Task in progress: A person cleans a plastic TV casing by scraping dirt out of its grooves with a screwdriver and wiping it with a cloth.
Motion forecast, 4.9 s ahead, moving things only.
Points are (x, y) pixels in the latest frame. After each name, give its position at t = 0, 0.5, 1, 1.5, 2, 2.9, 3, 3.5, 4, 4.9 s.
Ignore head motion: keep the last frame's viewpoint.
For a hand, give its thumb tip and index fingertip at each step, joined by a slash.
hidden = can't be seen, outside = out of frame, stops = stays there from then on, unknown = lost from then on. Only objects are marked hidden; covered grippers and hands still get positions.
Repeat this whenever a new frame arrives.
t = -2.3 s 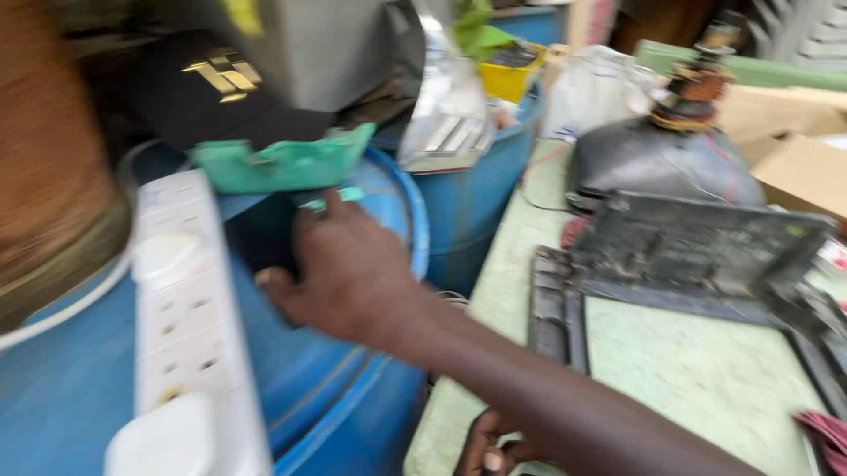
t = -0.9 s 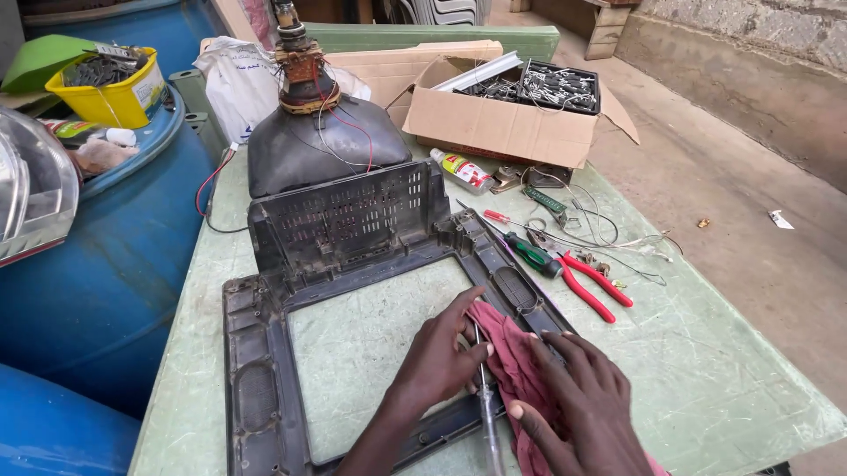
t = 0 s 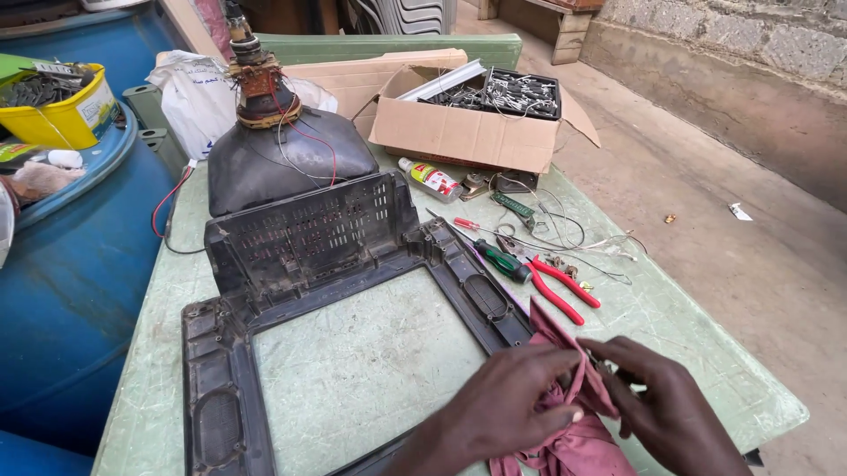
pink cloth: (572, 426) (535, 412) (534, 418) (550, 428) (550, 428) (550, 428) (550, 428) (550, 428) (550, 428) (534, 418)
clear-handled screwdriver: (598, 368) (545, 338) (539, 334) (548, 352) (535, 338) (553, 324) (556, 322) (597, 357) (613, 377) (589, 388)
left hand: (574, 411)/(577, 386) (512, 327)/(496, 293) (513, 329)/(498, 313) (517, 336)/(497, 309) (518, 336)/(498, 311) (516, 340)/(498, 310) (516, 340)/(498, 310) (502, 360)/(490, 333) (498, 359)/(485, 341) (494, 319)/(497, 321)
right hand: (594, 374)/(573, 345) (563, 370)/(540, 364) (561, 365)/(541, 365) (565, 361)/(532, 354) (561, 357)/(578, 371) (587, 331)/(553, 324) (588, 327)/(558, 326) (590, 363)/(569, 350) (614, 396)/(586, 369) (591, 405)/(575, 386)

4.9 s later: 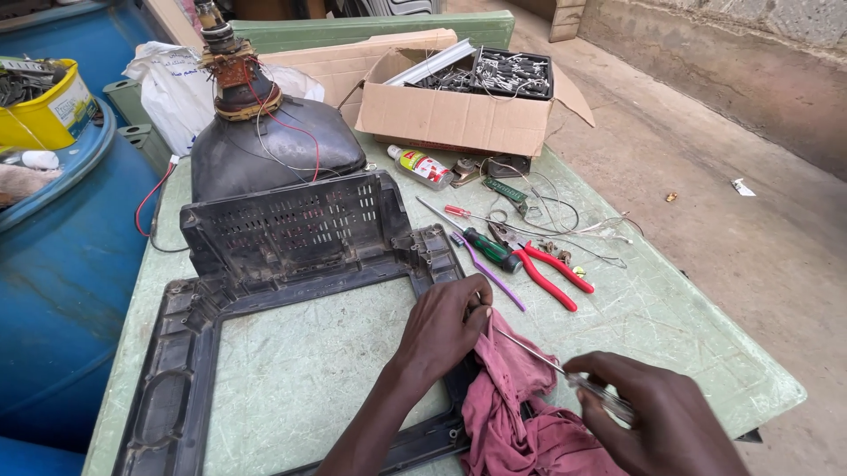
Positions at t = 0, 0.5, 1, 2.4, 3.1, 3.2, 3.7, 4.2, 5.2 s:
black plastic TV casing: (315, 282) (313, 283) (306, 283) (308, 280) (295, 285) (299, 282) (297, 286) (299, 281) (306, 281)
pink cloth: (516, 410) (495, 401) (484, 397) (485, 406) (469, 419) (468, 424) (482, 416) (480, 407) (496, 389)
clear-handled screwdriver: (572, 378) (515, 358) (500, 346) (507, 342) (498, 344) (492, 329) (502, 339) (522, 351) (490, 298)
left hand: (483, 308)/(486, 309) (484, 341)/(488, 336) (477, 341)/(472, 329) (486, 359)/(502, 354) (488, 363)/(486, 353) (487, 362)/(489, 355) (483, 363)/(489, 353) (492, 351)/(496, 341) (463, 337)/(449, 311)
right hand: (581, 393)/(565, 373) (532, 394)/(523, 371) (509, 371)/(513, 367) (515, 372)/(517, 366) (513, 372)/(515, 369) (499, 364)/(503, 356) (504, 361)/(500, 349) (514, 362)/(507, 339) (484, 302)/(473, 295)

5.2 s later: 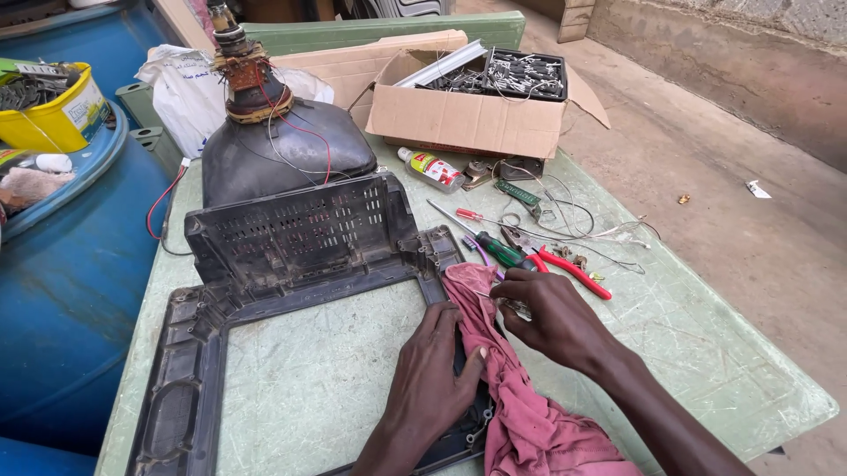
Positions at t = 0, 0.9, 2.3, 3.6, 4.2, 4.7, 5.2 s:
black plastic TV casing: (322, 288) (323, 288) (313, 292) (328, 301) (312, 301) (300, 304) (297, 304)
pink cloth: (523, 403) (527, 414) (542, 379) (603, 462) (594, 442) (539, 445) outside
clear-handled screwdriver: (510, 305) (495, 306) (597, 302) (638, 424) (615, 364) (559, 473) (549, 439)
left hand: (482, 346)/(467, 319) (483, 351)/(469, 318) (519, 372)/(541, 362) (530, 417)/(529, 348) (535, 412)/(543, 397) (496, 393)/(503, 389) (506, 418)/(508, 416)
right hand: (503, 309)/(491, 302) (495, 312)/(489, 308) (604, 316)/(598, 283) (639, 437)/(621, 430) (647, 314)/(615, 353) outside (576, 431)/(565, 451)

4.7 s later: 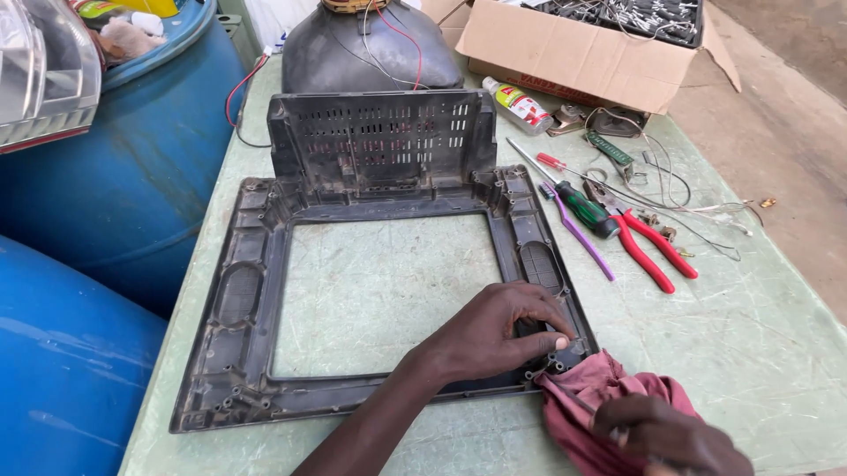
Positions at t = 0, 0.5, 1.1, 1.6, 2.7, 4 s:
pink cloth: (602, 403) (592, 428) (576, 419) (588, 435) (623, 428) (587, 432)
clear-handled screwdriver: (619, 434) (629, 398) (633, 438) (630, 390) (661, 369) (631, 370)
left hand: (567, 342)/(573, 341) (571, 369)/(568, 369) (568, 364)/(565, 370) (571, 365)/(566, 370) (575, 365)/(572, 371) (561, 351)/(572, 361)
right hand: (641, 462)/(623, 450) (668, 396)/(642, 413) (651, 449)/(640, 449) (651, 388)/(627, 410) (721, 349)/(683, 370) (668, 363)/(632, 374)

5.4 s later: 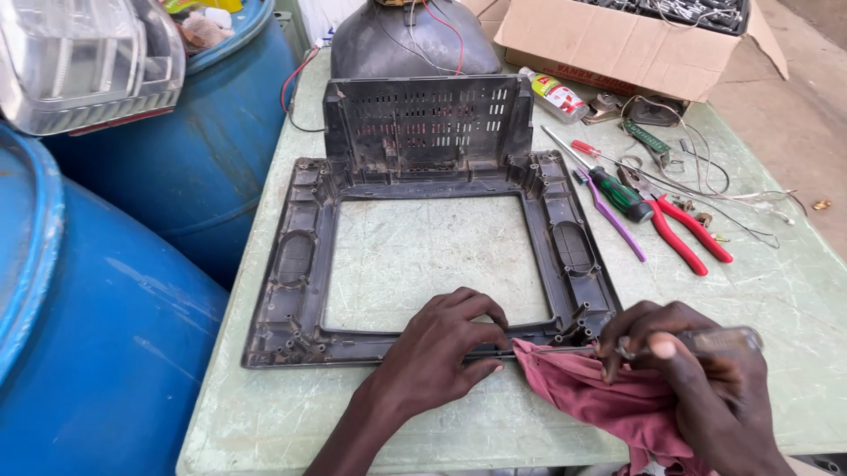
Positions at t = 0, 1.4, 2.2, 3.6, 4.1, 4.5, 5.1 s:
black plastic TV casing: (430, 186) (420, 158) (421, 163) (416, 159) (412, 164) (419, 165) (419, 167)
pink cloth: (615, 399) (591, 339) (558, 324) (635, 352) (641, 354) (582, 344) (577, 346)
clear-handled screwdriver: (633, 349) (633, 299) (587, 255) (566, 255) (576, 260) (629, 250) (617, 258)
left hand: (503, 371)/(510, 349) (506, 270)/(525, 281) (514, 312)/(519, 297) (521, 311)/(501, 302) (509, 307)/(500, 302) (515, 307)/(511, 303) (517, 310)/(507, 304)
right hand: (654, 333)/(630, 363) (655, 301)/(624, 299) (577, 241)/(577, 273) (540, 243)/(546, 291) (550, 242)/(559, 290) (608, 225)/(621, 274) (581, 239)/(587, 290)

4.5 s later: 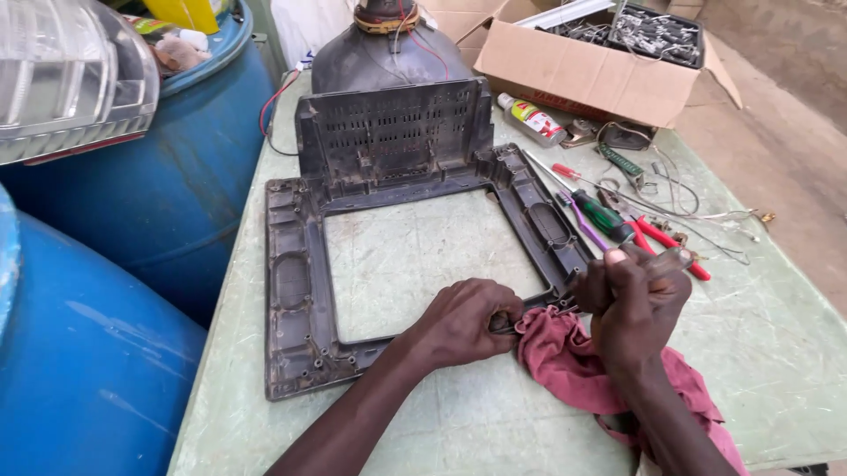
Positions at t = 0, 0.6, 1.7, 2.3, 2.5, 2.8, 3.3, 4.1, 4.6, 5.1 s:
pink cloth: (582, 370) (577, 372) (572, 383) (550, 366) (543, 363) (531, 369) (532, 371) (521, 367) (507, 373) (515, 372)
clear-handled screwdriver: (622, 274) (610, 281) (646, 354) (621, 325) (609, 303) (554, 280) (577, 279) (595, 314) (550, 302) (563, 285)
left hand: (506, 332)/(502, 327) (509, 334)/(499, 329) (513, 360)/(532, 352) (470, 345)/(486, 344) (468, 322)/(480, 330) (476, 316)/(474, 332) (467, 326)/(476, 333) (474, 294)/(479, 294) (441, 356)/(438, 337) (426, 360)/(427, 353)
right hand: (600, 250)/(615, 298) (574, 264)/(583, 314) (655, 327)/(658, 365) (618, 304)/(616, 337) (591, 274)/(593, 318) (535, 270)/(532, 302) (569, 260)/(573, 306) (628, 292)/(589, 317) (526, 283)/(526, 327) (547, 263)/(566, 306)

